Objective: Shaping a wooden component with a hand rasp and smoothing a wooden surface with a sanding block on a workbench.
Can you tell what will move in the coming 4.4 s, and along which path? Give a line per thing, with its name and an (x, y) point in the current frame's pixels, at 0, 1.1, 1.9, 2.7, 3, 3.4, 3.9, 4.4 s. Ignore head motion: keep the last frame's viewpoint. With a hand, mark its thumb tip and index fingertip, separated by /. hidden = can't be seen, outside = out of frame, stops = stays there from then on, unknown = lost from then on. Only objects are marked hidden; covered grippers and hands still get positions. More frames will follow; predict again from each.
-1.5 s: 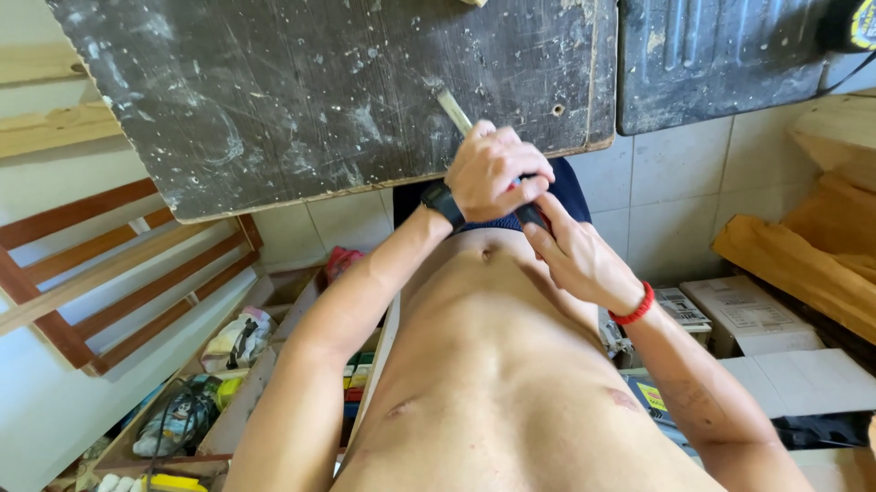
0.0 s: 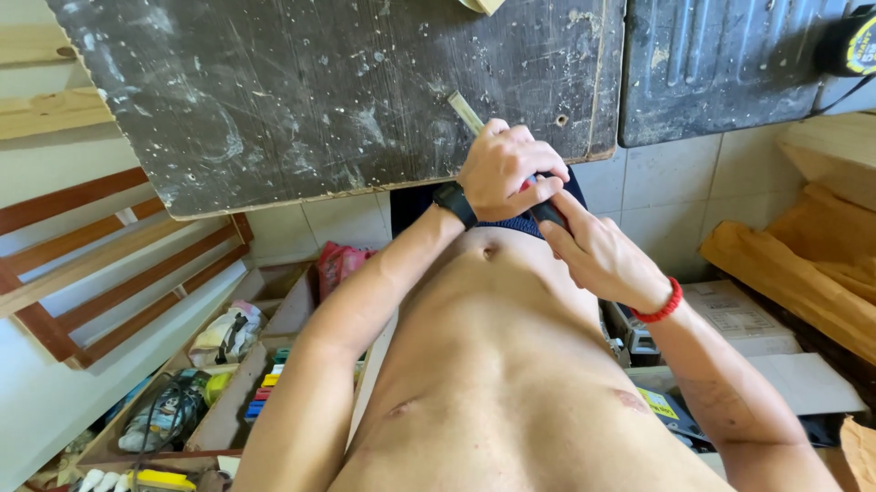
chisel with red and blue handle: (478, 126) (464, 131) (445, 122) (410, 102) (407, 98) (406, 96) stops
left hand: (566, 182)/(561, 176) (548, 186)/(541, 180) (527, 165)/(522, 166) (491, 145)/(497, 148) (493, 137)/(496, 144) (479, 145)/(485, 151) (472, 138)/(474, 149) (473, 144)/(470, 153)
right hand: (537, 214)/(536, 212) (529, 229)/(533, 235) (519, 214)/(505, 199) (489, 197)/(488, 208) (483, 198)/(491, 209) (491, 203)/(490, 208) (470, 189)/(465, 170) (469, 191)/(475, 160)

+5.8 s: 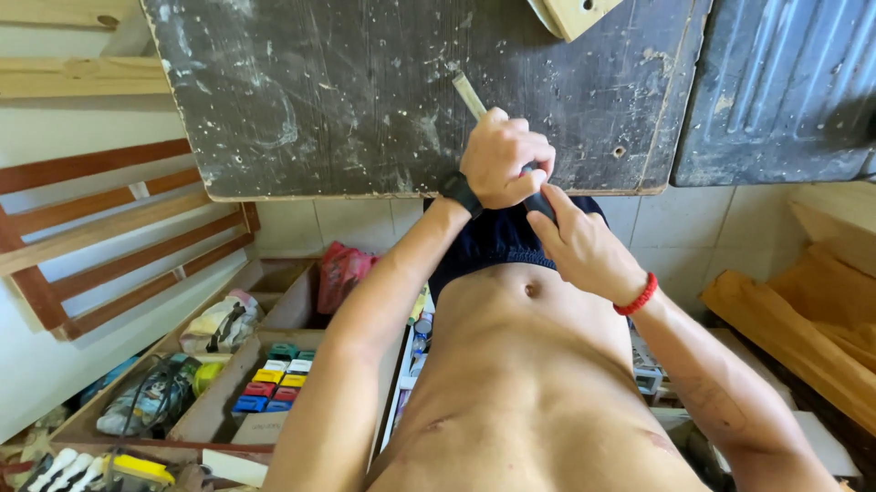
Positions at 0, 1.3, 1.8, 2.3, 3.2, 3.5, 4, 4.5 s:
chisel with red and blue handle: (482, 115) (479, 117) (475, 122) (468, 122) (452, 102) (446, 111) (443, 118) (450, 113)
left hand: (550, 177)/(536, 177) (540, 173)/(527, 175) (539, 185)/(518, 182) (521, 194)/(506, 186) (475, 186)/(460, 171) (463, 188)/(449, 175) (443, 193)/(440, 183) (454, 179)/(449, 171)
right hand: (538, 209)/(541, 190) (540, 216)/(544, 228) (518, 228)/(521, 237) (492, 233)/(493, 246) (444, 215)/(437, 213) (434, 227)/(429, 221) (424, 221)/(422, 236) (432, 213)/(428, 223)

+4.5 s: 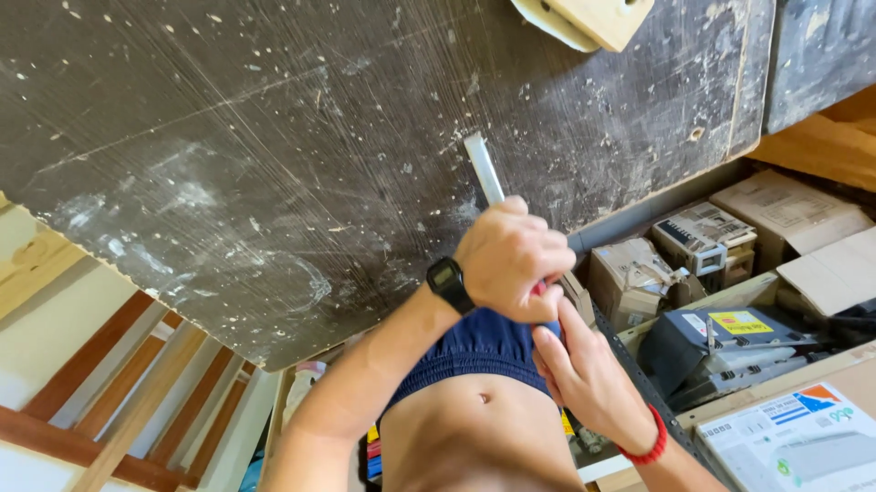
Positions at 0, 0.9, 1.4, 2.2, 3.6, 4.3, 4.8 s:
chisel with red and blue handle: (497, 200) (503, 203) (500, 193) (485, 210) (481, 216) (484, 221) (489, 218)
right hand: (539, 328)/(536, 337) (550, 326)/(542, 324) (546, 319)/(536, 314) (536, 333)/(525, 310) (530, 336)/(529, 337) (535, 337)/(530, 333) (538, 335)/(535, 339)

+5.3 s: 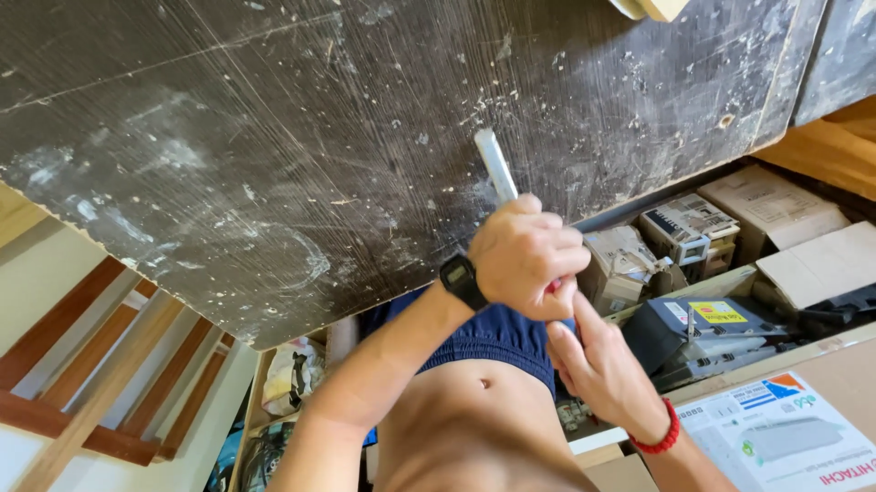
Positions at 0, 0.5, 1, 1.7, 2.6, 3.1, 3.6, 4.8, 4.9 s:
chisel with red and blue handle: (508, 195) (517, 164) (525, 145) (525, 121) (532, 122) (536, 115) (541, 134) (544, 126) (541, 111)
left hand: (569, 278)/(555, 274) (570, 258)/(557, 249) (608, 242)/(567, 241) (607, 220)/(573, 220) (614, 218)/(587, 218) (617, 211)/(593, 208) (630, 225)/(602, 220) (639, 208)/(609, 207) (635, 191)/(608, 196)
right hand: (552, 321)/(540, 300) (553, 296)/(550, 294) (562, 292)/(564, 310) (567, 273)/(573, 295) (579, 271)/(573, 276) (586, 268)/(589, 284) (596, 276)/(601, 294) (609, 268)/(615, 287) (605, 258)/(612, 274)

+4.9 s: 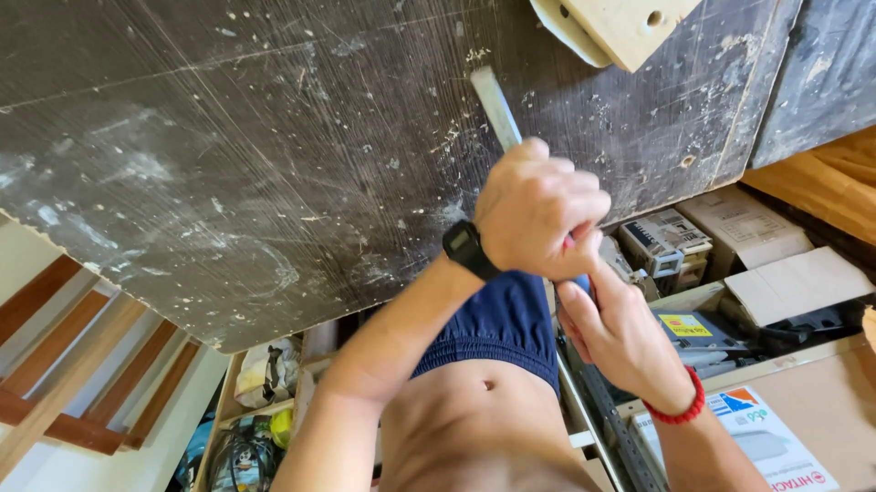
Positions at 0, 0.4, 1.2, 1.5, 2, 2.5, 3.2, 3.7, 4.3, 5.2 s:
chisel with red and blue handle: (512, 142) (512, 146) (477, 168) (476, 180) (471, 153) (473, 173) (473, 164) (476, 167) (488, 110) (492, 102)
left hand: (594, 229)/(568, 231) (600, 231)/(569, 229) (556, 251)/(533, 248) (555, 266)/(532, 262) (559, 247)/(527, 242) (553, 271)/(528, 262) (550, 265)/(525, 254) (551, 269)/(522, 260) (568, 216)/(539, 210) (585, 210)/(552, 206)
right hand: (565, 286)/(571, 301) (568, 291)/(557, 299) (539, 304)/(540, 312) (534, 309)/(532, 312) (528, 296)/(520, 306) (525, 308)/(528, 311) (522, 303)/(536, 325) (527, 309)/(537, 328) (540, 261)/(530, 262) (551, 263)/(544, 269)

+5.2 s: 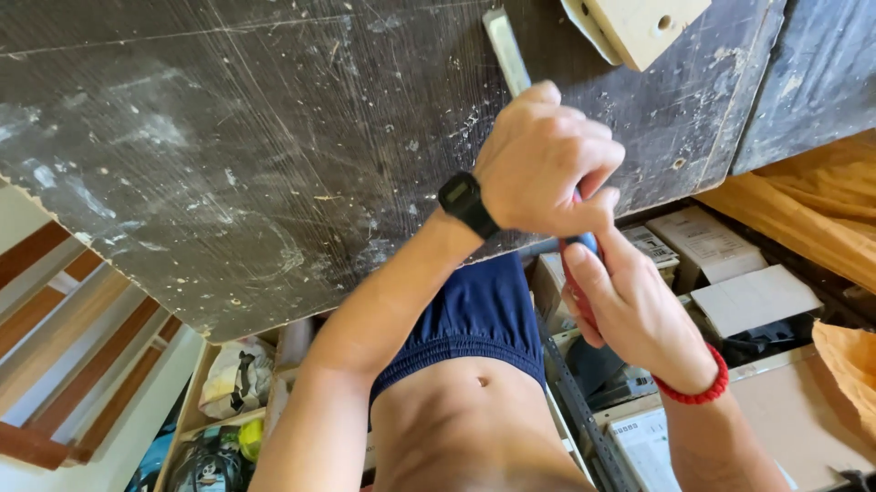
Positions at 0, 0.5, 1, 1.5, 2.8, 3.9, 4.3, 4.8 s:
chisel with red and blue handle: (521, 89) (519, 102) (526, 91) (519, 88) (519, 93) (516, 102) (518, 85) (528, 142)
left hand: (607, 194)/(575, 191) (604, 210)/(573, 202) (603, 199)/(577, 192) (598, 201)/(566, 192) (593, 199)/(565, 197) (595, 203)/(566, 197) (601, 194)/(567, 187) (532, 211)/(530, 151)
right hand: (572, 245)/(561, 254) (575, 257)/(563, 267) (578, 246)/(592, 283) (563, 242)/(576, 278) (561, 247)/(573, 277) (563, 251)/(577, 282) (562, 238)/(579, 273) (552, 254)/(537, 225)

